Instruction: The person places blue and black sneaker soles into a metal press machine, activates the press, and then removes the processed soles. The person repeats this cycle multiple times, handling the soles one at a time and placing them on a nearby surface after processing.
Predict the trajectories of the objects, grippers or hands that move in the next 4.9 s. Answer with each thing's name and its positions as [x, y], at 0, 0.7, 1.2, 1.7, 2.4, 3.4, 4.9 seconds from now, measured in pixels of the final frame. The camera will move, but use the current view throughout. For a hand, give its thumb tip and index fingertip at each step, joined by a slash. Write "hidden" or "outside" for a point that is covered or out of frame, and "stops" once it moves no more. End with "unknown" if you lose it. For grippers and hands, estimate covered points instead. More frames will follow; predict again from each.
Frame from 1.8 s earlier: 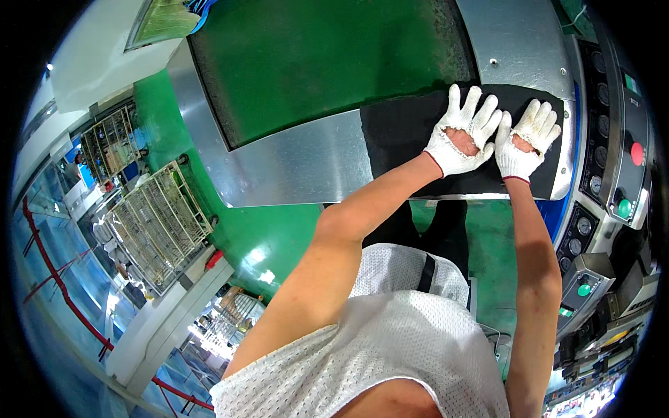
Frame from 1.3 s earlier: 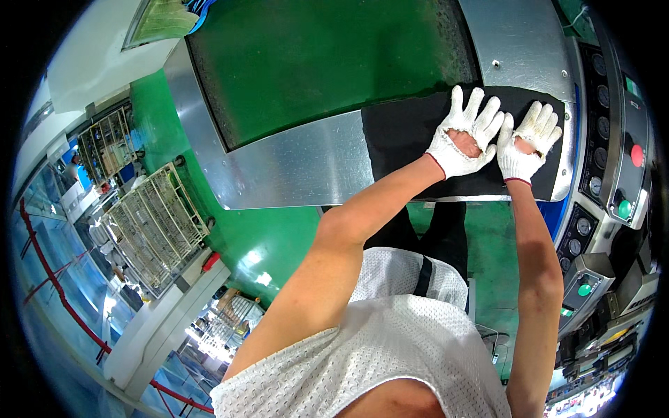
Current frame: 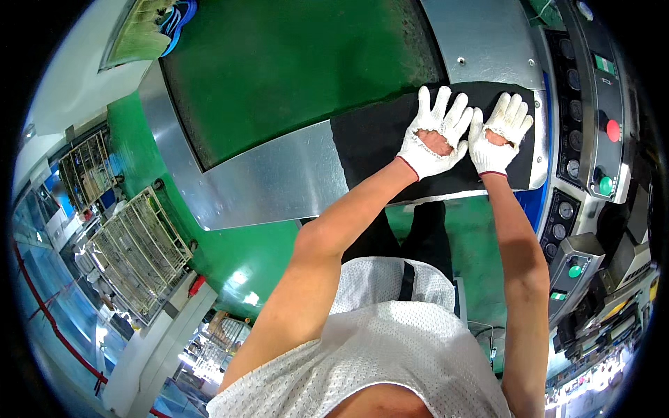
black rectangular mat: [433, 143] [464, 141] [461, 139] [380, 161] [344, 164] [345, 161] [239, 190]
left hand: [464, 145]/[472, 111] [494, 160]/[500, 121] [458, 161]/[462, 132] [368, 182]/[368, 155] [297, 214]/[285, 204] [320, 193]/[313, 194] [259, 213]/[242, 200]
right hand: [478, 110]/[505, 96] [509, 114]/[532, 100] [501, 123]/[528, 102] [389, 159]/[406, 132] [304, 180]/[293, 160] [295, 125]/[296, 118] [311, 183]/[299, 160]

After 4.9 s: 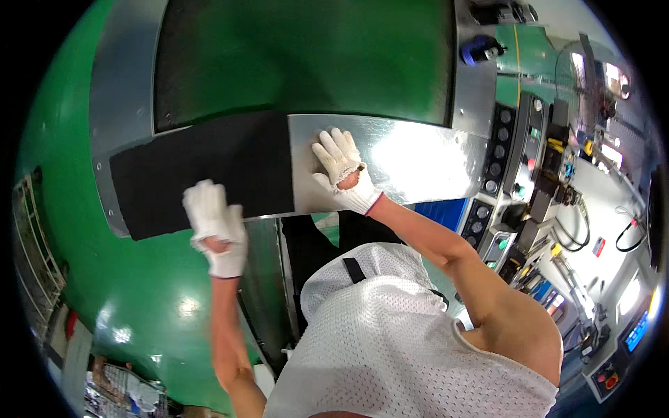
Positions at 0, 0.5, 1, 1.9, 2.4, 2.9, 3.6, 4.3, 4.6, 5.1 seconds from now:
left hand: [231, 208]/[216, 186] [367, 161]/[362, 130] [453, 175]/[464, 159] [453, 178]/[464, 161] [411, 144]/[420, 127] [364, 200]/[368, 175] [459, 168]/[467, 154] [316, 148]/[302, 118] [361, 197]/[357, 172] [461, 159]/[469, 146]
right hand: [313, 176]/[312, 146] [403, 151]/[411, 126] [462, 162]/[477, 153] [462, 164]/[478, 155] [424, 129]/[436, 114] [377, 187]/[380, 169] [467, 157]/[482, 149] [327, 140]/[331, 117] [369, 192]/[373, 171] [466, 150]/[480, 141]

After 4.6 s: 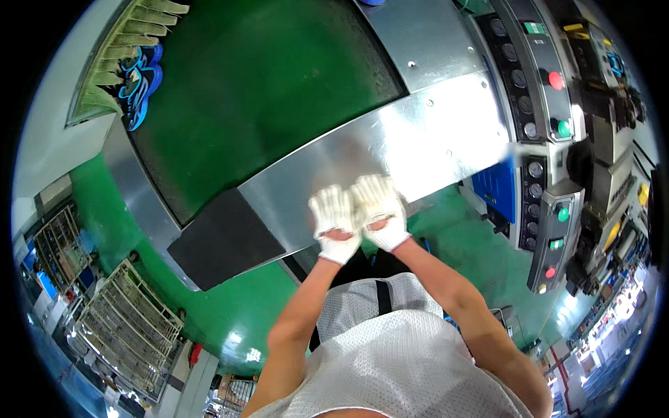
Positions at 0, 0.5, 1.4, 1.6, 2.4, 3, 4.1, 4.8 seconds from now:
left hand: [358, 214]/[343, 192] [467, 120]/[469, 98] [313, 236]/[318, 215] [332, 209]/[334, 191] [422, 228]/[411, 219] [429, 198]/[408, 181] [442, 147]/[439, 134] [471, 115]/[457, 101]
right hand: [359, 209]/[356, 185] [472, 102]/[485, 82] [404, 236]/[413, 226] [413, 248]/[421, 239] [443, 279]/[440, 280] [398, 263]/[390, 264] [409, 222]/[406, 222] [428, 203]/[420, 205]

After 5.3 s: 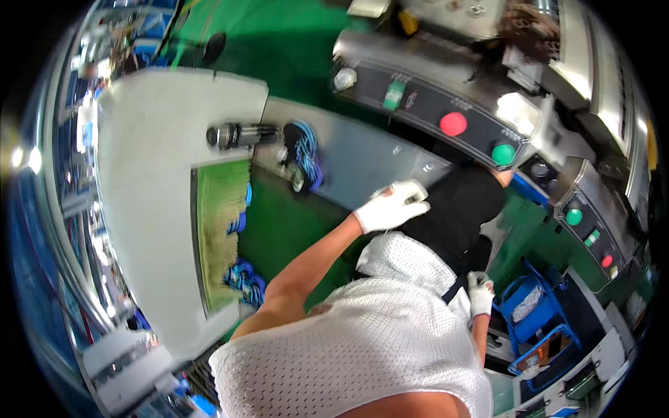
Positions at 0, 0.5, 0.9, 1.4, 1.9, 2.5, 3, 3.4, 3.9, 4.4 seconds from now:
blue and black sneaker: [249, 291] [249, 291] [259, 287] [295, 244] [564, 260] hidden hidden hidden hidden hidden
blue and black sneaker: [238, 223] [238, 223] [238, 223] [238, 223] [238, 223] [238, 223] [238, 223] [238, 223] [242, 223] [306, 241]
left hand: [424, 209]/[416, 203] [284, 248]/[280, 244] [251, 295]/[249, 301] [282, 258]/[277, 252] [529, 315]/[554, 312] [477, 215]/[481, 209] [485, 213]/[488, 207] [452, 214]/[454, 206] [249, 215]/[235, 205] [307, 247]/[289, 233]
right hand: [471, 273]/[473, 278] [528, 238]/[526, 234] [539, 236]/[545, 230] [500, 247]/[505, 233] [520, 279]/[547, 267] unknown

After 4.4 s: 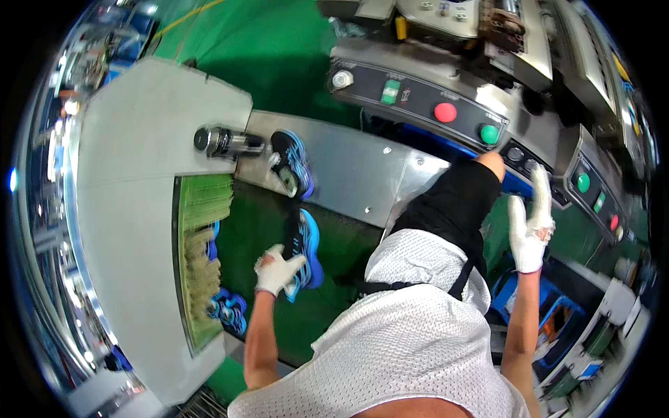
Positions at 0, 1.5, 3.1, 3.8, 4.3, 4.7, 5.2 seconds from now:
blue and black sneaker: [302, 251] outside outside stops
blue and black sneaker: hidden [526, 192] [351, 163] [567, 233] [606, 347] hidden hidden
left hand: [303, 257]/[280, 246] outside [345, 186]/[338, 161] [545, 261]/[576, 227] [491, 271]/[518, 263] [466, 222]/[473, 210] [323, 227]/[321, 221]
right hand: [517, 198]/[534, 171] [527, 239]/[521, 216] [460, 145]/[479, 113] [497, 245]/[548, 254] [610, 340]/[604, 338] unknown

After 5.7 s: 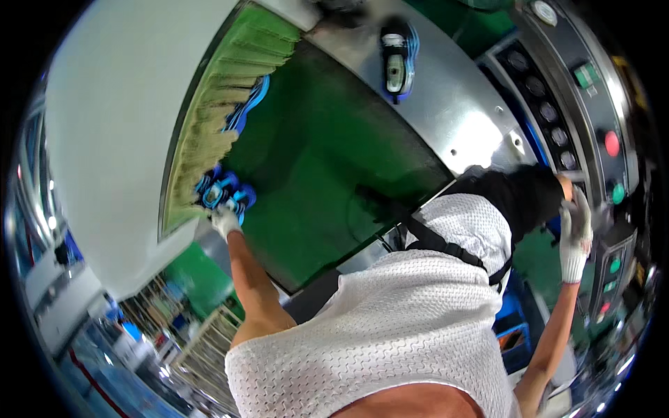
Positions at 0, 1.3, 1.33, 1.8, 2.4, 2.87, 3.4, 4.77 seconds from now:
blue and black sneaker: hidden hidden hidden hidden [650, 243] hidden [619, 295] [564, 314]
blue and black sneaker: [228, 199] [573, 366] [564, 335] [567, 326] [552, 295] [563, 301] hidden hidden
left hand: [217, 205]/[212, 211] [578, 311]/[597, 323] [577, 303]/[598, 311] [586, 252]/[605, 252] unknown
right hand: [567, 212]/[578, 191] [531, 306]/[537, 298] [526, 306]/[533, 299] [529, 304]/[531, 298] [511, 292]/[510, 291] [531, 304]/[522, 300] unknown

